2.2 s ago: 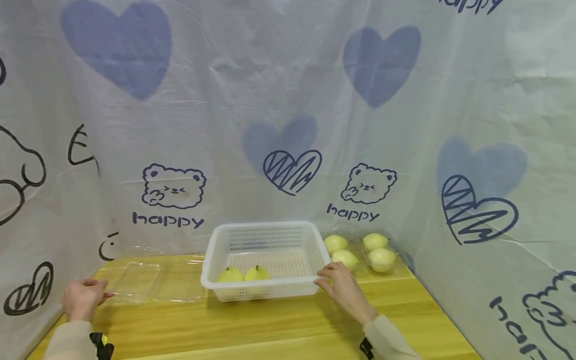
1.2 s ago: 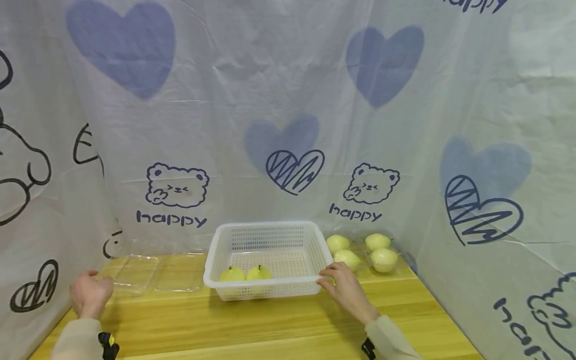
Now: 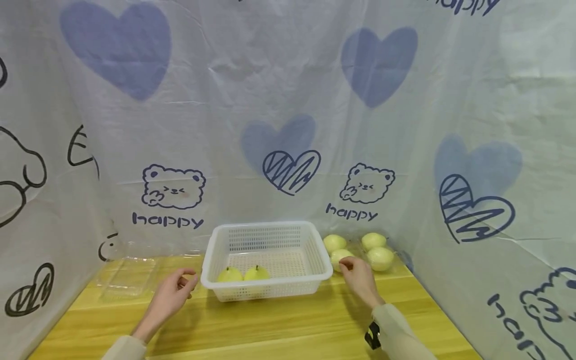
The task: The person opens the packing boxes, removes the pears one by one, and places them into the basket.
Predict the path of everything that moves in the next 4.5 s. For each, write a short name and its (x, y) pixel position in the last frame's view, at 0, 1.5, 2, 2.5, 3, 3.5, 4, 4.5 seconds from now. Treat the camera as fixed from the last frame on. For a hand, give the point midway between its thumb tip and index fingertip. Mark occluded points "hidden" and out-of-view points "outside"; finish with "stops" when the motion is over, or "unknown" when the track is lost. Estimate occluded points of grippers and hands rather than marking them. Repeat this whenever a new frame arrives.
clear plastic clamshell box: (340, 255) (339, 263) (341, 273) (349, 286) (355, 299) (353, 306) (342, 318) (325, 324)
yellow pear: (342, 260) hidden (344, 283) (355, 296) (363, 307) (363, 315) (352, 329) (328, 337)
yellow pear: (335, 244) (331, 252) (334, 261) (338, 275) (342, 287) (339, 295) (328, 303) (315, 307)
left hand: (201, 270) (211, 268) stops
right hand: (334, 260) (331, 266) (332, 269) (338, 271) (345, 284) (345, 295) (332, 301) (316, 305)

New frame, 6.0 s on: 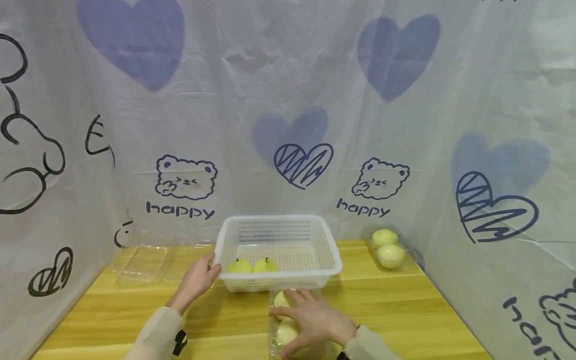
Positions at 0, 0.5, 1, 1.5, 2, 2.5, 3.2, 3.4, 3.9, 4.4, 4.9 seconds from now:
left hand: (220, 255) (221, 255) (221, 255) (222, 256) (247, 295) (258, 324) (261, 334) (260, 333) (260, 334) (258, 333) (257, 313)

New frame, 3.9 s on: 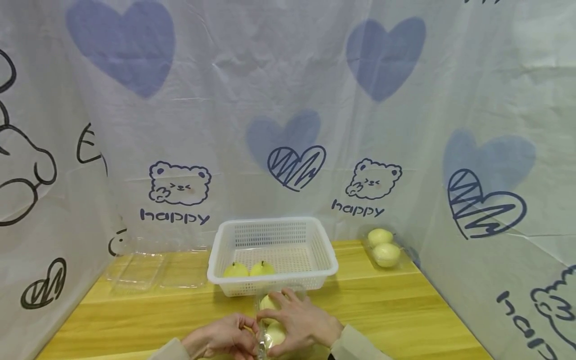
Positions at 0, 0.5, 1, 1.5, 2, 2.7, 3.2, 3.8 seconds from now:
left hand: (257, 338) (255, 337) (253, 317) (257, 290) (258, 289) stops

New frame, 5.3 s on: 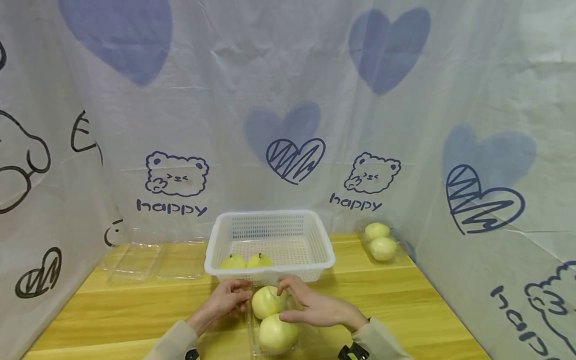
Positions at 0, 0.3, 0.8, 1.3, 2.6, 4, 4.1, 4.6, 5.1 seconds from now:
clear plastic clamshell box: (279, 316) (285, 315) (293, 318) stops
yellow pear: (278, 333) (278, 333) (278, 333) (278, 333) (278, 333) (275, 327) (275, 328) (276, 325) (274, 312)
left hand: (253, 282) (253, 281) (254, 282) (254, 281) (249, 282) (285, 317) (285, 317) (284, 316) (282, 308)
right hand: (277, 297) (285, 291) (314, 284) (334, 283) (313, 268) (305, 261) stops

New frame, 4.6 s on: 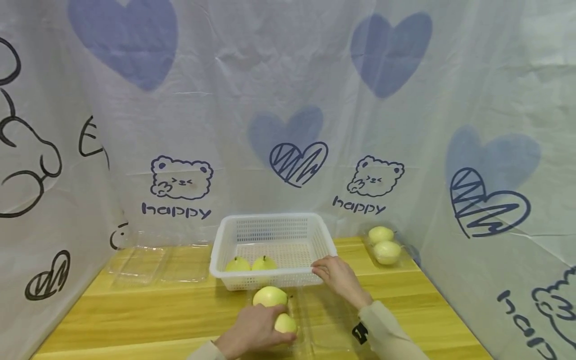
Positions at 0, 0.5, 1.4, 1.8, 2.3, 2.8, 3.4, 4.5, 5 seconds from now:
yellow pear: (280, 328) (278, 315) (263, 281) (252, 267) (238, 249) (231, 237) (240, 239) hidden hidden
left hand: (288, 319) (286, 311) (270, 276) (261, 256) (247, 239) (241, 229) (252, 238) (253, 246) (252, 245)

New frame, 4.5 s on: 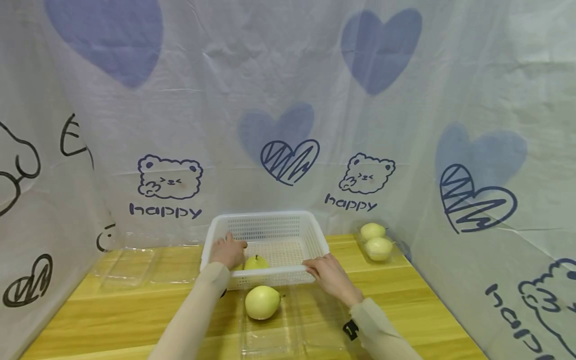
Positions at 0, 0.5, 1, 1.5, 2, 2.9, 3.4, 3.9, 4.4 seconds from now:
left hand: (245, 246) (244, 244) (231, 252) (213, 256) (209, 258) stops
right hand: (301, 262) (302, 263) (302, 263) (302, 262) (300, 264) (265, 292) (256, 301) (256, 303) (259, 299)

